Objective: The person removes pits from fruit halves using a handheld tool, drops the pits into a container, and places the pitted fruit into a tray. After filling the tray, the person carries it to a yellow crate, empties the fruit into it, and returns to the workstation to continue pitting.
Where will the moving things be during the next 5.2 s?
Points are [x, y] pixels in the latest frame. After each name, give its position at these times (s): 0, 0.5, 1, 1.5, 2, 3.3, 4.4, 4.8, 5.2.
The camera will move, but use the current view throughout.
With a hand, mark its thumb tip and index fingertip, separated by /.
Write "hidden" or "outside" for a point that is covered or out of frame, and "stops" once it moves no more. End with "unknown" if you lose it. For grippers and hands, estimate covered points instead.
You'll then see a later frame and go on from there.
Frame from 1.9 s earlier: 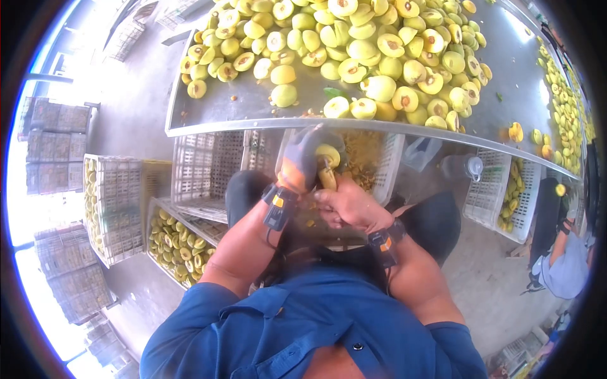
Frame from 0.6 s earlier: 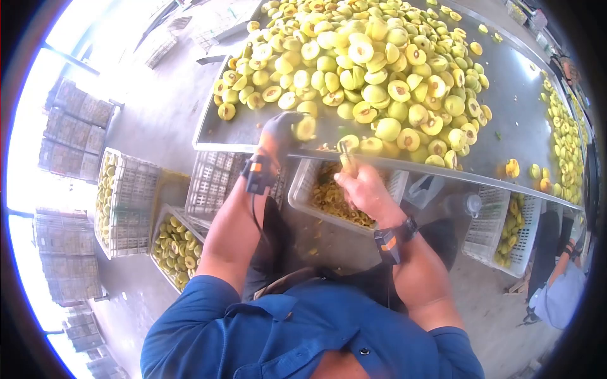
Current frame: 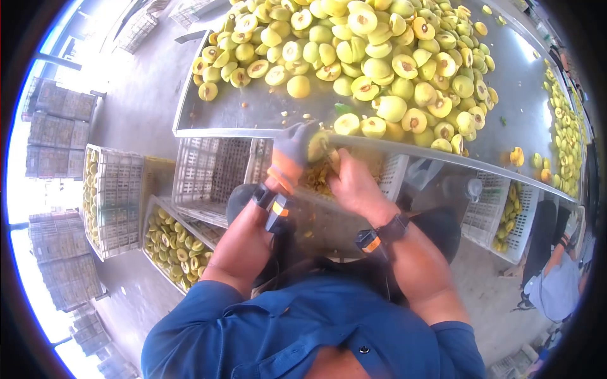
wooden-handled pitting tool: [333, 156] [335, 152] [341, 153] [340, 150] [336, 156] [339, 159] [333, 168] [331, 177] [328, 187]
yellow-green peach half: [319, 145] [315, 142] [323, 132] [330, 133] [328, 131] [330, 137] [332, 145] [335, 154] [340, 169]
left hand: [314, 139]/[317, 122] [316, 141]/[311, 125] [322, 133]/[325, 121] [323, 131]/[330, 112] [326, 138]/[329, 114] [330, 136]/[332, 116] [321, 130]/[329, 126] [338, 140]/[339, 136] [342, 149]/[349, 150]
right hand: [331, 171]/[333, 158] [321, 162]/[321, 152] [330, 162]/[330, 156] [329, 160]/[327, 150] [324, 170]/[319, 167] [330, 169]/[326, 164] [321, 177]/[317, 173] [320, 188]/[317, 189] [317, 205]/[315, 210]

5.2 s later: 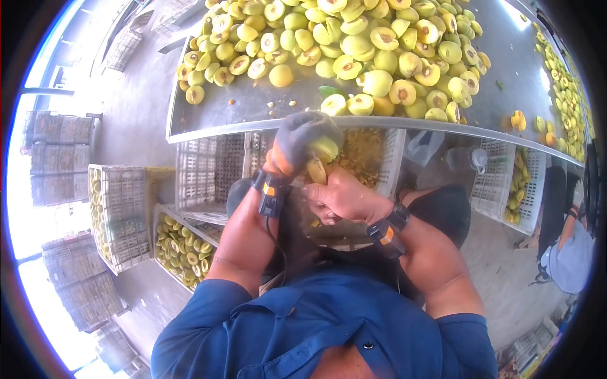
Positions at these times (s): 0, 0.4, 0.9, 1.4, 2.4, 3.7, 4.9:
wooden-handled pitting tool: [316, 170] [329, 173] [338, 161] [339, 144] [337, 153] [330, 162] [341, 145]
yellow-green peach half: [324, 149] [287, 134] hidden hidden hidden hidden hidden
yellow-green peach half: [333, 105] [333, 105] [333, 105] [322, 97] [324, 132] hidden hidden
yellow peach half: [281, 76] [281, 76] [281, 76] [281, 76] [281, 76] [282, 74] [322, 127]
left hand: [326, 129]/[334, 129] [292, 133]/[281, 112] [252, 108]/[248, 99] [325, 98]/[315, 86] [323, 134]/[315, 121] [284, 81]/[273, 62] [322, 132]/[319, 107]
right hand: [307, 190]/[305, 195] [322, 191]/[321, 192] [330, 181]/[330, 180] [332, 160]/[332, 150] [329, 167]/[333, 170] [337, 174]/[342, 168] [335, 161]/[329, 151]

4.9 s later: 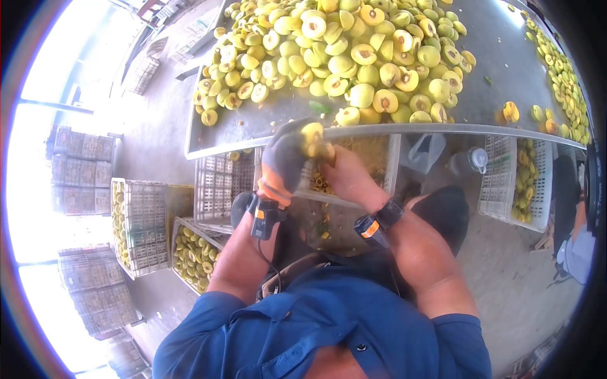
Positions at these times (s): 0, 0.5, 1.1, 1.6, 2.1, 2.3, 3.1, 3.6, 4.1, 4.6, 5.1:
wooden-handled pitting tool: [327, 152] [323, 158] [323, 167] [332, 164] [352, 145] [369, 124] [375, 121] [353, 133] [346, 146] [335, 150] [330, 161]
yellow peach half: [312, 138] [314, 143] [322, 149] [317, 117] [325, 122] [330, 126] hidden hidden hidden hidden hidden
yellow-green peach half: [348, 117] [348, 117] [348, 117] [348, 117] [346, 116] [352, 114] [348, 116] [327, 108] [333, 127] [327, 133] [328, 142]
left hand: [308, 141]/[306, 120] [307, 133]/[309, 122] [328, 147]/[329, 130] [325, 103]/[327, 97] [347, 118]/[339, 107] [337, 110]/[330, 105] [344, 118]/[338, 104] [331, 111]/[332, 99] [323, 130]/[323, 119] [325, 132]/[322, 113] [329, 131]/[333, 119]
right hand: [321, 165]/[317, 158] [320, 172]/[319, 168] [313, 186]/[318, 192] [324, 180]/[329, 184] [345, 155]/[345, 151] [357, 132]/[361, 128] [365, 131]/[367, 128] [345, 143]/[345, 137] [336, 156]/[333, 148] [329, 157]/[328, 155] [321, 178]/[320, 184]

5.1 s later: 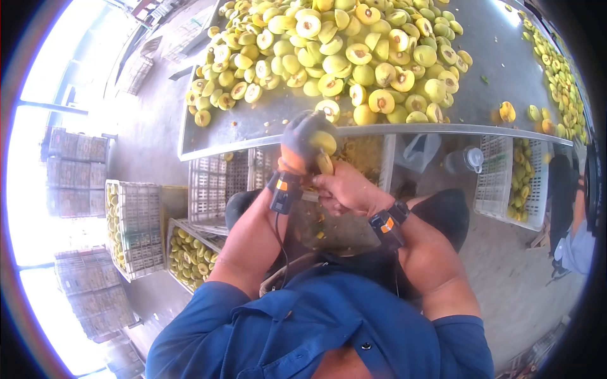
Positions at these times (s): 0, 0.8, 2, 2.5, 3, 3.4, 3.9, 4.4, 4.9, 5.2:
wooden-handled pitting tool: [324, 163] [326, 167] [341, 148] [330, 151] [312, 173] [325, 172] [324, 153] [344, 131] [335, 140] [339, 139]
yellow-green peach half: [327, 111] [327, 111] [329, 128] [325, 134] [312, 154] [226, 163] hidden hidden hidden hidden
yellow peach half: [308, 26] [308, 26] [308, 26] [308, 26] [308, 26] [308, 26] [310, 25] [330, 110] [323, 124] [325, 121]
left hand: [323, 132]/[327, 121] [212, 148]/[208, 145] [327, 133]/[321, 118] [316, 121]/[313, 114] [315, 151]/[308, 125] [223, 147]/[219, 147] [313, 26]/[301, 13] [328, 111]/[322, 99] [323, 127]/[310, 122] [326, 126]/[312, 121]
right hand: [316, 180]/[315, 187] [320, 184]/[320, 187] [333, 158]/[329, 158] [321, 165]/[321, 163] [306, 190]/[312, 194] [316, 188]/[324, 193] [316, 167]/[320, 170] [337, 143]/[341, 138] [332, 156]/[334, 148] [332, 154]/[333, 144]

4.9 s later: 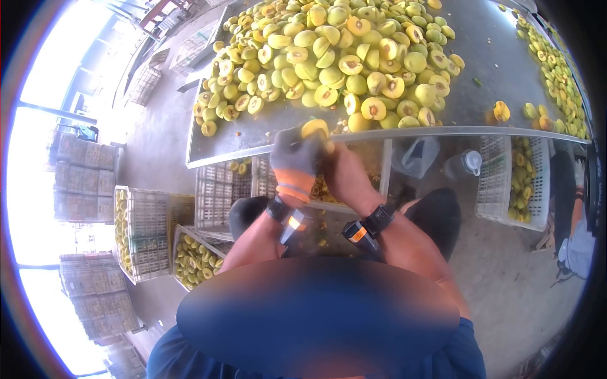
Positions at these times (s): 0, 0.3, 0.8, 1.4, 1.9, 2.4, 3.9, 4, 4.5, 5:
wooden-handled pitting tool: [328, 146] [330, 145] [318, 160] [305, 182] [325, 180] [328, 154] [328, 149] [337, 145] [336, 146] [325, 161]
yellow peach half: [315, 131] [317, 127] [309, 144] [305, 165] hidden hidden hidden hidden hidden hidden
yellow-green peach half: [326, 96] [326, 96] [326, 96] [326, 96] [326, 96] [326, 96] [311, 140] [314, 143] [313, 145] [309, 150]
left hand: [315, 134]/[304, 130] [317, 133]/[305, 128] [304, 141]/[297, 123] [301, 160]/[301, 142] [207, 167]/[204, 168] [294, 109]/[288, 103] [317, 144]/[313, 130] [318, 147]/[315, 133] [315, 155]/[312, 136] [309, 156]/[310, 136]
right hand: [325, 160]/[327, 154] [324, 158]/[326, 149] [312, 175]/[309, 174] [302, 201]/[304, 202] [322, 194]/[327, 195] [322, 162]/[328, 153] [329, 158]/[334, 149] [329, 152]/[333, 141] [330, 156]/[334, 148] [326, 175]/[331, 168]

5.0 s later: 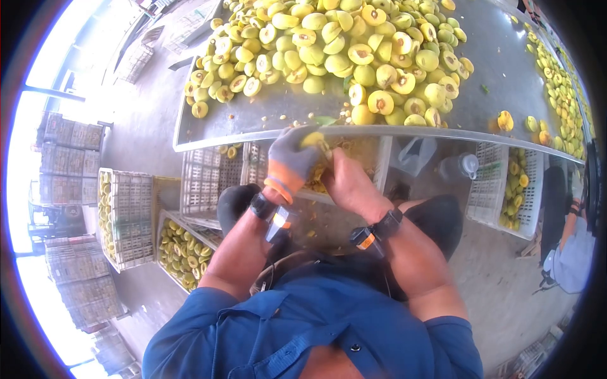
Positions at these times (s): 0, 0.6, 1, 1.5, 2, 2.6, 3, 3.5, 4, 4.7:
wooden-handled pitting tool: [327, 153] [315, 171] [320, 174] [321, 156] [327, 151] [342, 139] [347, 138] [334, 151] [327, 147] [323, 160]
yellow-green peach half: [313, 141] [313, 154] [264, 146] hidden hidden [238, 162] stops
yellow-green peach half: hidden hidden hidden hidden hidden [321, 118] [325, 133] [319, 129] [312, 133] [309, 141]
left hand: [310, 147]/[313, 126] [304, 143]/[308, 129] [257, 137]/[258, 124] [300, 71]/[295, 50] [314, 61]/[318, 42] [324, 123]/[321, 112] [325, 139]/[320, 126] [321, 138]/[314, 126] [313, 143]/[304, 132] [312, 146]/[306, 134]
right hand: [328, 170]/[333, 162] [308, 187]/[309, 189] [313, 189]/[317, 196] [312, 165]/[314, 171] [317, 160]/[320, 165] [338, 146]/[341, 141] [337, 146]/[341, 143] [330, 163]/[332, 156] [328, 165]/[333, 159] [317, 176]/[317, 179]

